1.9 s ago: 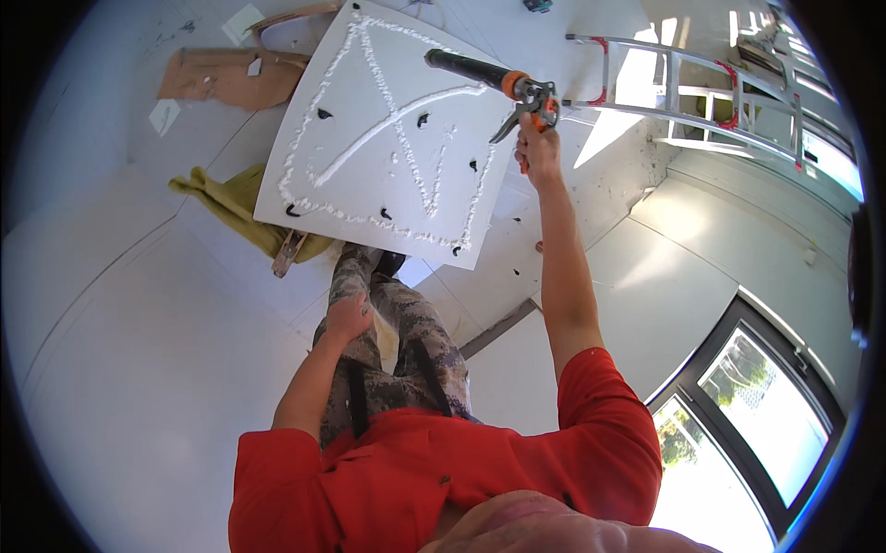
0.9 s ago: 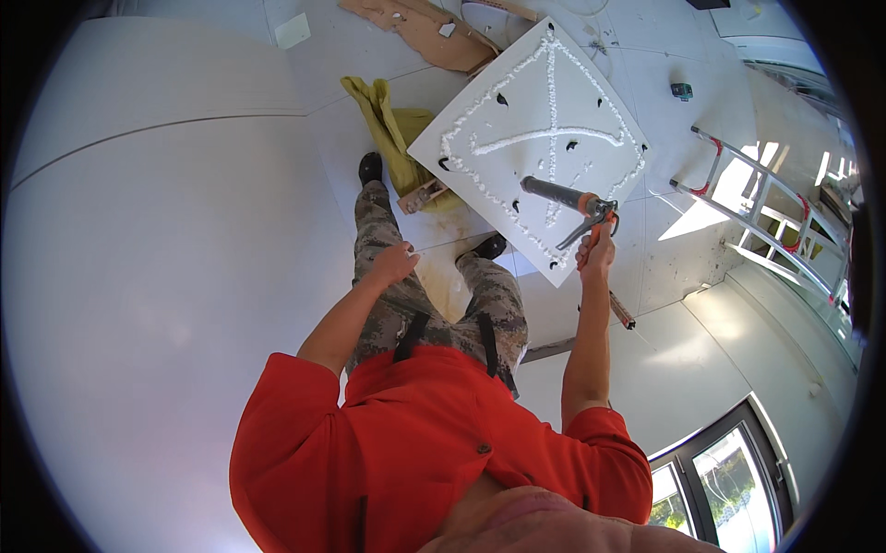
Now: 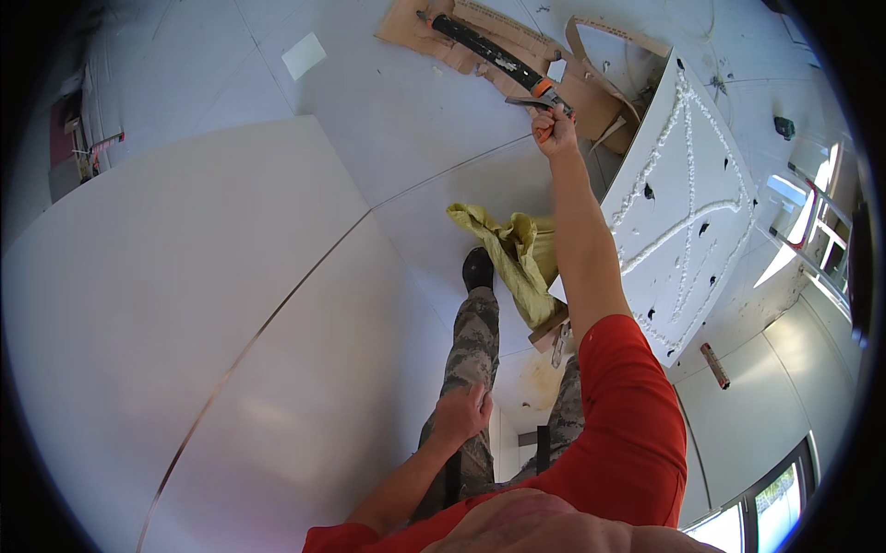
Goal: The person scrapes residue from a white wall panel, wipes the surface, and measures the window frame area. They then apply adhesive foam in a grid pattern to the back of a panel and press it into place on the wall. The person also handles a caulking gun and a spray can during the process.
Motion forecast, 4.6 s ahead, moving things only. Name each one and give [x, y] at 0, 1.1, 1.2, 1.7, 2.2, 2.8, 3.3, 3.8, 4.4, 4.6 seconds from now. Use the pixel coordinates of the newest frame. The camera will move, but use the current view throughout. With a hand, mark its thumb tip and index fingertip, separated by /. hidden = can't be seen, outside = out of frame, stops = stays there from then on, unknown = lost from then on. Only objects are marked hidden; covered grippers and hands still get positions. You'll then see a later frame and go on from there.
black and orange caulking gun: [507, 64] [362, 80] stops
white wall panel with foam adhesive: [678, 207] [648, 242] [658, 256] [650, 266] [659, 271] [666, 319] [615, 438] [628, 461] [654, 466] [642, 475]
left hand: [488, 395]/[478, 393] [504, 395]/[493, 389] [520, 393]/[507, 384] [636, 321]/[630, 313] [650, 311]/[643, 298] [686, 367]/[678, 353] [672, 498]/[667, 493] [676, 514]/[670, 511] [668, 488]/[663, 484] [660, 488]/[658, 480]
right hand: [554, 105]/[539, 111] [611, 328]/[604, 322] [618, 331]/[612, 325] [653, 347]/[647, 340] [698, 390]/[693, 374] [673, 443]/[674, 432] [557, 538]/[561, 528] outside/[513, 548] [508, 533]/[512, 522] [511, 534]/[515, 521]

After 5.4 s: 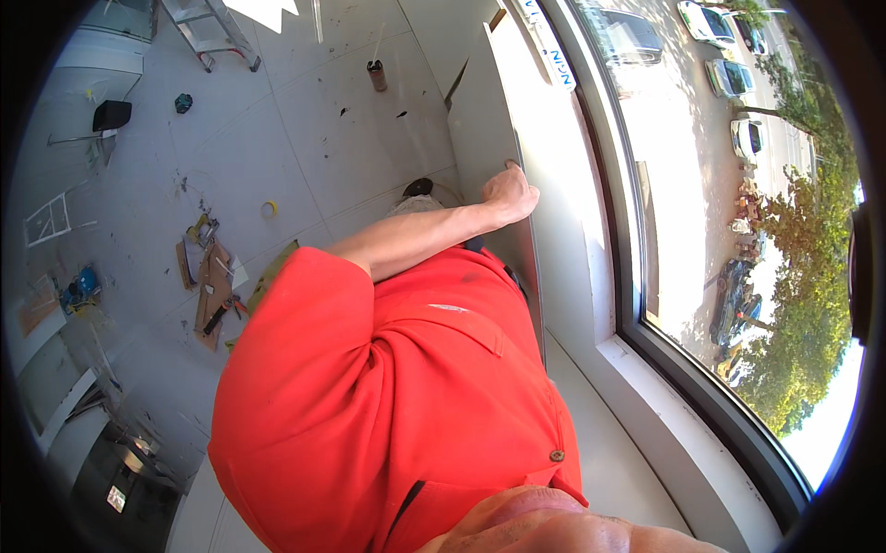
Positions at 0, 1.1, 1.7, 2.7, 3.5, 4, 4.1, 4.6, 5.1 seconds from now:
white wall panel with foam adhesive: [498, 173] [495, 170] [495, 177] [503, 171] [511, 216] [518, 213] [519, 219] [536, 212] [542, 227]
left hand: [526, 190]/[502, 164] [517, 173]/[496, 152] [516, 177]/[496, 151] [530, 170]/[507, 143] [546, 167]/[519, 142] [555, 160]/[541, 157] [557, 157]/[544, 155] [561, 151]/[555, 163] [544, 124]/[543, 130]
right hand: [547, 372]/[544, 369] [538, 365]/[535, 358] [530, 364]/[528, 355] [530, 356]/[527, 347] [557, 346]/[553, 336] [568, 338]/[566, 326] [570, 335]/[568, 323] [581, 330]/[576, 315] [576, 313]/[573, 330]

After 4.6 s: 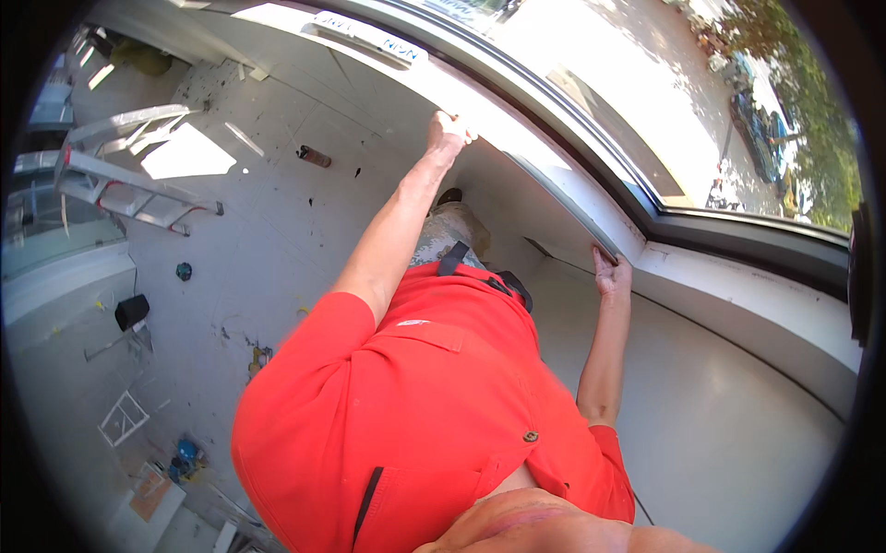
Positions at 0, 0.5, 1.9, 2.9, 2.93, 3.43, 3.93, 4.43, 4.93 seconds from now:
white wall panel with foam adhesive: [491, 180] [504, 189] [492, 187] [500, 184] [500, 184] [501, 177] [460, 161] [459, 134] [476, 149]
left hand: [463, 115]/[466, 128] [437, 105]/[440, 110] [421, 105]/[424, 112] [421, 107]/[422, 115] [420, 108]/[421, 115] [448, 120]/[436, 128] [397, 103]/[370, 93] [382, 82]/[348, 73] [401, 118]/[379, 111]
right hand: [618, 252]/[605, 242] [597, 241]/[611, 257] [593, 240]/[607, 257] [596, 240]/[607, 255] [597, 240]/[607, 255] [612, 251]/[613, 258] [647, 263]/[639, 263] [654, 263]/[661, 266] [668, 258]/[676, 279]

